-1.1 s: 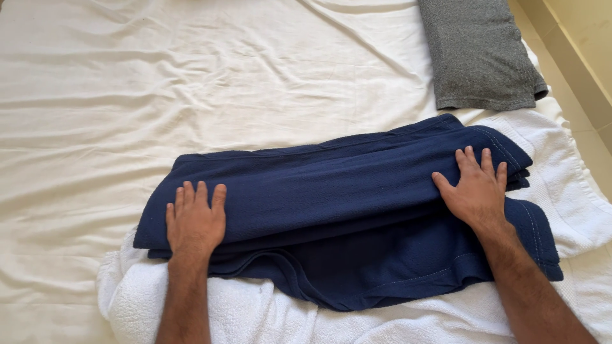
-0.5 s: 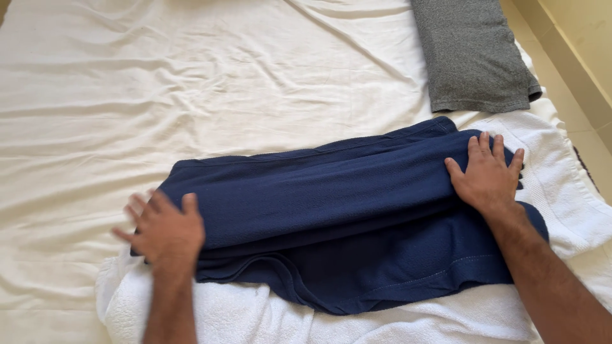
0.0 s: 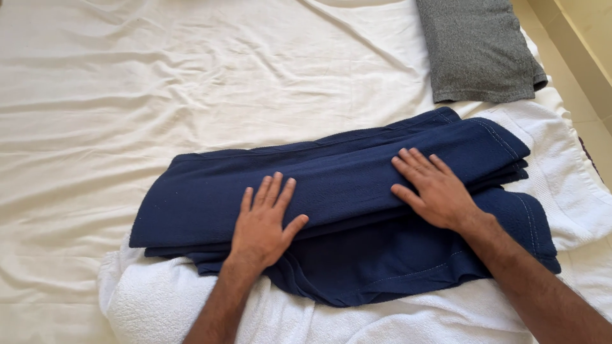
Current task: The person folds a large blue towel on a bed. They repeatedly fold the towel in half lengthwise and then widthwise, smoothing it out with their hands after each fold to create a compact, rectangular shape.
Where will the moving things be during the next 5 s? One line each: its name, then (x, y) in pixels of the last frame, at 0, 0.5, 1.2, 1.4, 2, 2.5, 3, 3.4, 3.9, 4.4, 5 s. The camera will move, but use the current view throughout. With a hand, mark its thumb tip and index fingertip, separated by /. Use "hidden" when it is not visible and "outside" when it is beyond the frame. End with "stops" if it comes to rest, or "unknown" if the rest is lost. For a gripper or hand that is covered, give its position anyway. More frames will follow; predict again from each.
large navy blue towel: (346, 205) (346, 206) (344, 209) (345, 209) (342, 208) (343, 210) (344, 209) (337, 208) (353, 215) (354, 209) (346, 224)
left hand: (306, 217)/(289, 179) (222, 198)/(192, 182) (187, 193)/(163, 176) (198, 199)/(181, 192) (166, 177)/(164, 173) (207, 187)/(179, 179) (200, 190)/(204, 174) (134, 210)/(140, 196) (253, 198)/(226, 191) (182, 181)/(180, 173) (258, 252)/(234, 225)
right hand: (395, 192)/(395, 159) (439, 160)/(451, 137) (487, 144)/(502, 131) (492, 142)/(501, 131) (489, 144)/(503, 142) (493, 141)/(501, 138) (489, 140)/(496, 141) (511, 141)/(510, 141) (473, 147)/(484, 130) (452, 146)/(462, 131) (509, 176)/(516, 163)

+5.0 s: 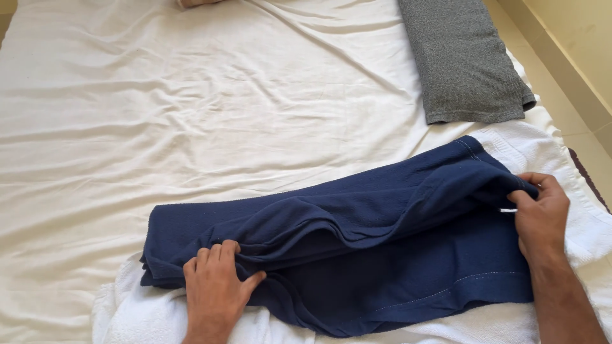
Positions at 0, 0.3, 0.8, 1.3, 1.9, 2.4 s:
large navy blue towel: (349, 244) (355, 242) (348, 236) (350, 237) (343, 223) (354, 220)
left hand: (263, 275)/(238, 248) (248, 251)/(233, 242) (262, 267)/(241, 212) (269, 272)/(243, 212) (239, 237)/(221, 203) (243, 243)/(235, 212)
right hand: (510, 190)/(516, 177) (460, 205)/(479, 159) (436, 227)/(432, 167) (443, 206)/(430, 174) (450, 199)/(448, 168) (445, 207)/(435, 173)

